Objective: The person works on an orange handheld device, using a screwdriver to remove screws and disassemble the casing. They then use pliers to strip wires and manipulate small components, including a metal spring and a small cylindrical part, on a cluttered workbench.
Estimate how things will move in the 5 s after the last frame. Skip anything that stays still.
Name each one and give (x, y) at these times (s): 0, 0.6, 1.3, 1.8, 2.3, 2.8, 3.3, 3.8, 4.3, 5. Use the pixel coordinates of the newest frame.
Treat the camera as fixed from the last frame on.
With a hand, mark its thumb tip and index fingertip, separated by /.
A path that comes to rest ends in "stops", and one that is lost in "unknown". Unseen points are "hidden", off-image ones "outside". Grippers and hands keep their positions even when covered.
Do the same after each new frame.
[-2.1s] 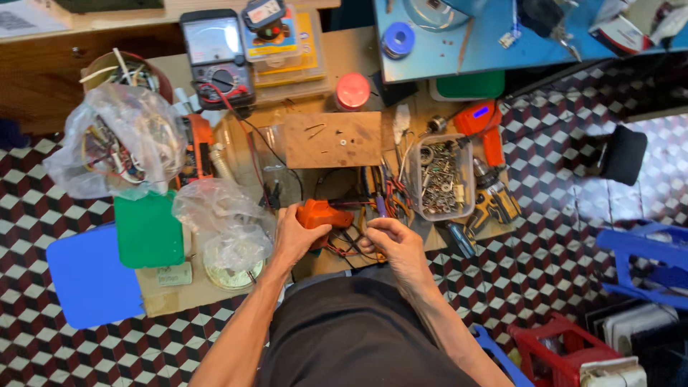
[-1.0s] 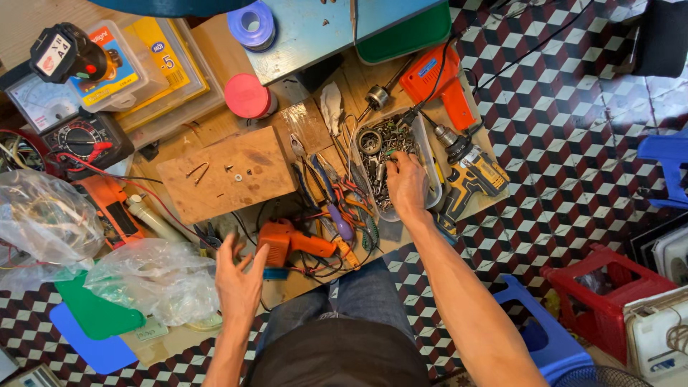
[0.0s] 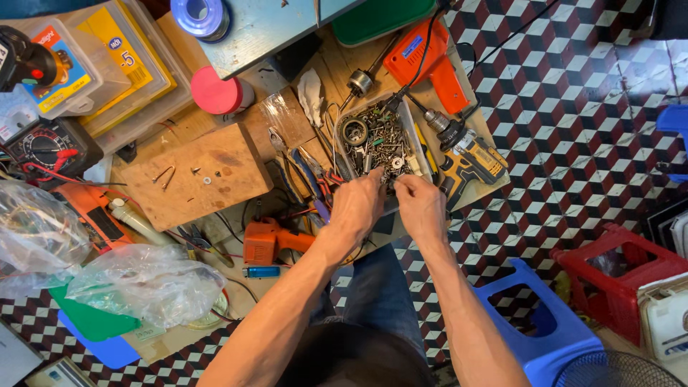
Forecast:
left hand: (379, 191)/(377, 177) (378, 197)/(376, 187) (381, 193)/(379, 163) (385, 191)/(366, 160) (385, 189)/(381, 173) (379, 196)/(377, 168) (378, 198)/(376, 168) (378, 191)/(377, 162) (386, 179)/(378, 156) (384, 196)/(374, 157)
right hand: (398, 181)/(400, 176) (395, 163)/(391, 156) (412, 182)/(410, 170) stops

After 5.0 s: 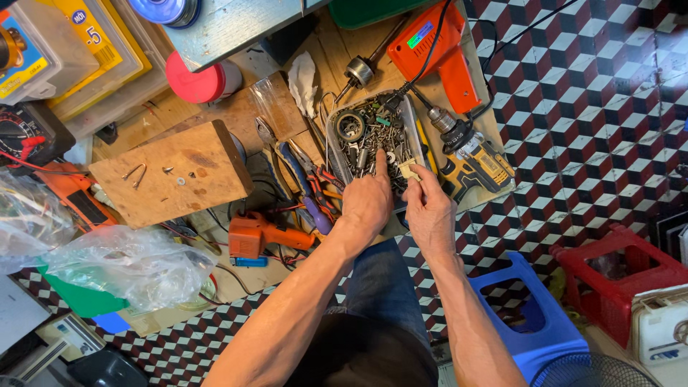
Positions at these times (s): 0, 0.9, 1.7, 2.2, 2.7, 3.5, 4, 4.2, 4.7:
small metal screw: hidden hidden (368, 193) (363, 216) (373, 217) (368, 238) (343, 265) (297, 301) outside
small cylindrical metal part: hidden hidden (377, 196) (368, 221) (376, 223) (373, 243) (354, 259) (310, 293) outside
left hand: (381, 191)/(372, 147) (377, 148)/(375, 147) (354, 197)/(360, 187) (353, 223)/(358, 203) (360, 224)/(372, 202) (353, 250)/(359, 228) (330, 282)/(322, 268) (291, 322)/(275, 316) outside
right hand: (409, 183)/(409, 168) (407, 184)/(407, 168) (385, 206)/(384, 190) (370, 231)/(372, 218) (377, 233)/(376, 223) (378, 247)/(380, 243) (362, 271)/(358, 259) (319, 304)/(311, 291) outside/(133, 353)

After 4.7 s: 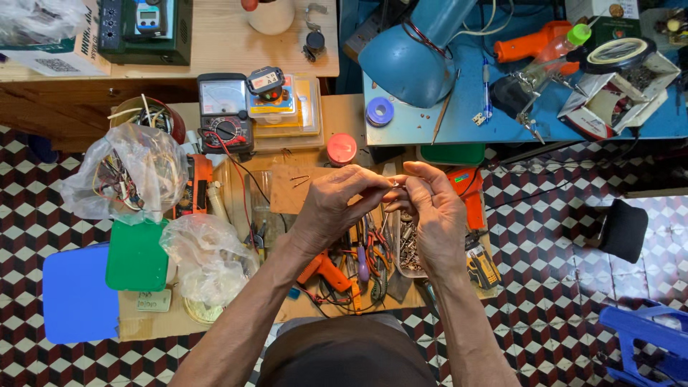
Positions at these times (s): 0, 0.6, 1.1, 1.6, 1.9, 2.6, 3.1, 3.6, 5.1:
small metal screw: (394, 185) (374, 187) (373, 180) (353, 192) (322, 189) (319, 182) (316, 179) (339, 181) (291, 195)
small cylindrical metal part: (401, 185) (383, 187) (382, 181) (358, 192) (361, 202) (360, 195) (353, 192) (349, 189) (356, 186)
left hand: (385, 194)/(385, 183) (364, 196)/(363, 185) (363, 193)/(362, 183) (347, 199)/(349, 190) (315, 191)/(319, 179) (317, 183)/(318, 174) (318, 184)/(314, 176) (344, 196)/(338, 179) (283, 199)/(289, 195)
right hand: (413, 178)/(406, 164) (404, 177)/(384, 168) (405, 172)/(383, 162) (359, 188)/(357, 178) (368, 199)/(368, 190) (370, 191)/(365, 187) (361, 187)/(357, 180) stops

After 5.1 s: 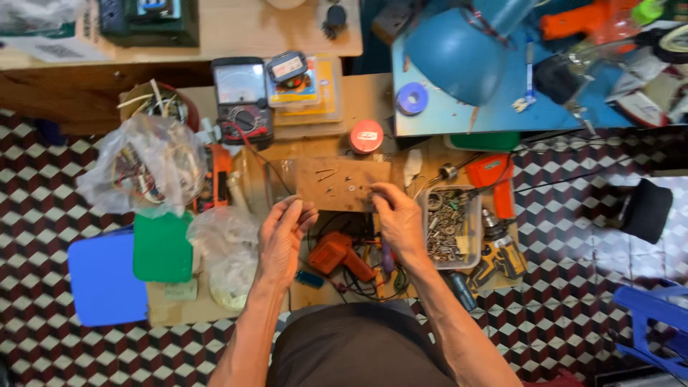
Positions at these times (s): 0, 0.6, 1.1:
small metal screw: (301, 201) (318, 207) (325, 200)
small cylindrical metal part: (371, 191) (342, 195) (338, 192)
left hand: (293, 206)/(299, 200) (310, 212)/(314, 207) (315, 206)/(322, 199)
right hand: (375, 197)/(371, 186) (343, 198)/(344, 193) (396, 203)/(393, 198)

